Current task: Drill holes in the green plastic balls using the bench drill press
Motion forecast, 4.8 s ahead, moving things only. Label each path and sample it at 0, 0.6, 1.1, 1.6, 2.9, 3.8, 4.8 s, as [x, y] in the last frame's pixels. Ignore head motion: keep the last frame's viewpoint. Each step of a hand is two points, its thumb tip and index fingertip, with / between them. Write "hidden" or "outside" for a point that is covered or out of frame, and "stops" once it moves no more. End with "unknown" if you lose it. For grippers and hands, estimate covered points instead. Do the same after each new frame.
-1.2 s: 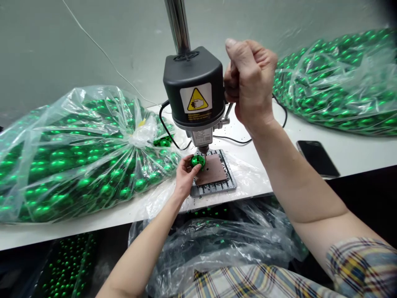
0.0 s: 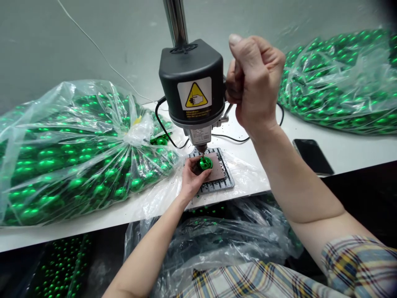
drill press feed lever: [230, 106] [232, 120] [232, 129] [230, 112] [230, 110] [232, 109] [235, 107]
green plastic ball: hidden hidden hidden hidden [165, 139] [188, 167] [204, 164]
left hand: [212, 170]/[201, 160] [213, 170]/[201, 160] [213, 170]/[201, 160] [210, 172]/[199, 164] [167, 145]/[169, 138] [185, 165]/[183, 158] [212, 170]/[203, 157]
right hand: [232, 16]/[248, 76] [241, 86]/[252, 124] [238, 142]/[254, 157] [230, 41]/[246, 94] [237, 41]/[250, 83] [235, 23]/[248, 86] [245, 13]/[251, 82]

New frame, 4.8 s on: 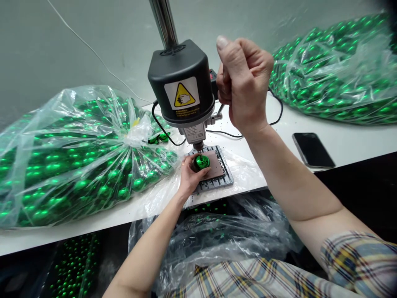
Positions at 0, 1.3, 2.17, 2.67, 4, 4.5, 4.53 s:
drill press feed lever: [222, 105] [224, 124] [221, 101] stops
green plastic ball: [202, 162] [202, 162] [193, 173] [200, 199] hidden hidden hidden
green plastic ball: hidden hidden hidden hidden [161, 152] [183, 164] [184, 164]
left hand: [210, 168]/[201, 155] [210, 168]/[201, 155] [202, 180]/[188, 166] [205, 213]/[204, 201] [164, 149]/[161, 140] [179, 162]/[179, 159] [180, 162]/[180, 159]
right hand: [218, 16]/[238, 79] [232, 130]/[247, 149] [217, 43]/[225, 62] [217, 43]/[223, 66] [210, 32]/[223, 66] stops

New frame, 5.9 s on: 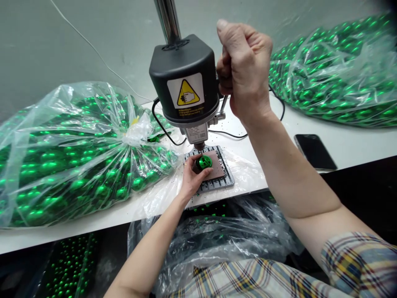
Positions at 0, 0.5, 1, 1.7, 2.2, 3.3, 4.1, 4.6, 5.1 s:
drill press feed lever: [225, 102] [224, 109] [225, 120] [228, 124] [223, 105] [222, 103] [225, 105] stops
green plastic ball: [205, 163] [205, 163] [205, 162] [205, 163] [205, 186] hidden hidden hidden hidden
green plastic ball: hidden hidden hidden hidden hidden [154, 139] [191, 163] [200, 160] [205, 163]
left hand: [211, 167]/[202, 157] [212, 167]/[201, 157] [212, 167]/[201, 158] [212, 167]/[201, 158] [214, 192]/[204, 181] [164, 138]/[160, 131] [193, 162]/[187, 153] [204, 165]/[195, 155] [211, 169]/[201, 157]
right hand: [221, 21]/[235, 59] [230, 30]/[242, 82] [239, 97]/[253, 134] [235, 139]/[251, 155] [218, 9]/[238, 75] [219, 29]/[234, 81] [218, 16]/[240, 78] [239, 8]/[242, 75] [242, 8]/[243, 74]

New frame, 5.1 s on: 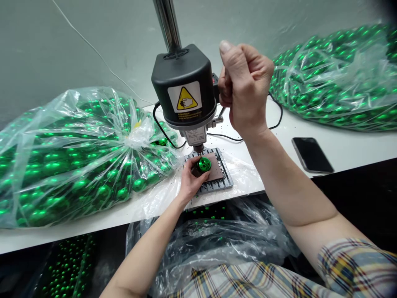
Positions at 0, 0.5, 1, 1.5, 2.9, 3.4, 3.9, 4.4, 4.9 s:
drill press feed lever: [223, 109] [222, 118] [224, 125] [224, 126] [219, 107] [220, 106] stops
green plastic ball: hidden hidden hidden hidden [155, 147] [186, 162] [200, 163] [203, 166] [199, 163]
left hand: [210, 171]/[201, 159] [210, 169]/[200, 159] [210, 169]/[200, 159] [210, 169]/[200, 160] [160, 149]/[158, 138] [182, 157]/[180, 150] [203, 169]/[197, 156] [205, 169]/[195, 159] [200, 166]/[195, 157]
right hand: [233, 28]/[238, 82] [230, 65]/[237, 112] [235, 126]/[248, 147] [235, 126]/[246, 147] [210, 33]/[230, 80] [205, 32]/[231, 76] [211, 23]/[233, 74] [212, 21]/[235, 75] [217, 13]/[234, 74]

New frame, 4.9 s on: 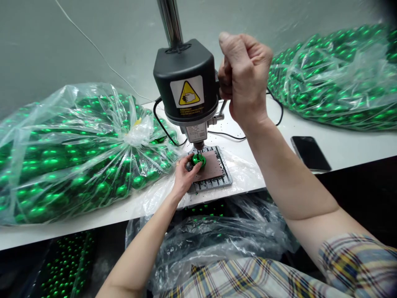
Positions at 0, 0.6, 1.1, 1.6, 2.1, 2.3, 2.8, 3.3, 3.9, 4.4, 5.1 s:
drill press feed lever: [224, 103] [224, 104] [223, 119] [225, 125] [224, 107] [223, 101] stops
green plastic ball: [199, 161] [204, 162] [203, 162] [204, 162] [202, 164] [199, 183] hidden hidden hidden hidden hidden
green plastic ball: hidden hidden hidden hidden hidden hidden hidden [160, 143] [174, 161] [189, 159] [205, 163]
left hand: [200, 163]/[195, 154] [209, 168]/[201, 155] [209, 168]/[201, 156] [209, 168]/[202, 155] [206, 170]/[198, 159] [206, 194]/[200, 181] [165, 146]/[170, 145] [164, 146]/[166, 141] [174, 156]/[174, 153] [193, 158]/[188, 153] [209, 168]/[201, 156]
right hand: [222, 5]/[236, 70] [216, 16]/[238, 73] [232, 86]/[244, 123] [233, 133]/[247, 149] [222, 47]/[235, 85] [220, 37]/[231, 63] [221, 39]/[229, 67] [221, 39]/[228, 67] [221, 38]/[229, 66] [216, 25]/[232, 66] [223, 13]/[233, 66]

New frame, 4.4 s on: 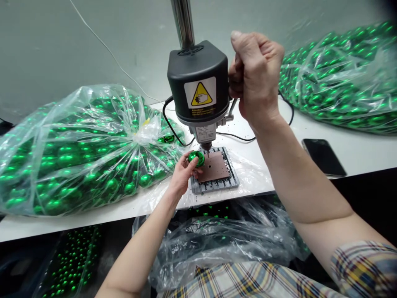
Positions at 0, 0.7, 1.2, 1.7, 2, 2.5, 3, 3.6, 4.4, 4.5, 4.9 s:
drill press feed lever: [234, 102] [234, 103] [234, 112] [234, 123] [235, 125] [234, 103] [231, 104] [232, 104] [233, 103] stops
green plastic ball: [196, 159] [211, 163] [210, 162] [210, 163] [210, 163] [208, 188] hidden hidden hidden hidden hidden
green plastic ball: hidden hidden hidden hidden hidden hidden hidden [168, 138] [187, 165] [187, 164] [194, 167]
left hand: [200, 158]/[195, 153] [216, 169]/[208, 156] [216, 167]/[207, 156] [216, 168]/[207, 157] [216, 168]/[207, 157] [216, 195]/[209, 181] [172, 146]/[176, 148] [172, 143]/[170, 136] [181, 158]/[185, 156] [182, 157]/[187, 156] [195, 163]/[191, 156]
right hand: [231, 26]/[245, 66] [239, 14]/[246, 66] [243, 48]/[255, 89] [248, 123]/[262, 146] [242, 140]/[257, 156] [235, 41]/[245, 69] [237, 40]/[246, 73] [233, 38]/[247, 74] [230, 27]/[247, 72] [229, 20]/[247, 71] [235, 7]/[247, 70]

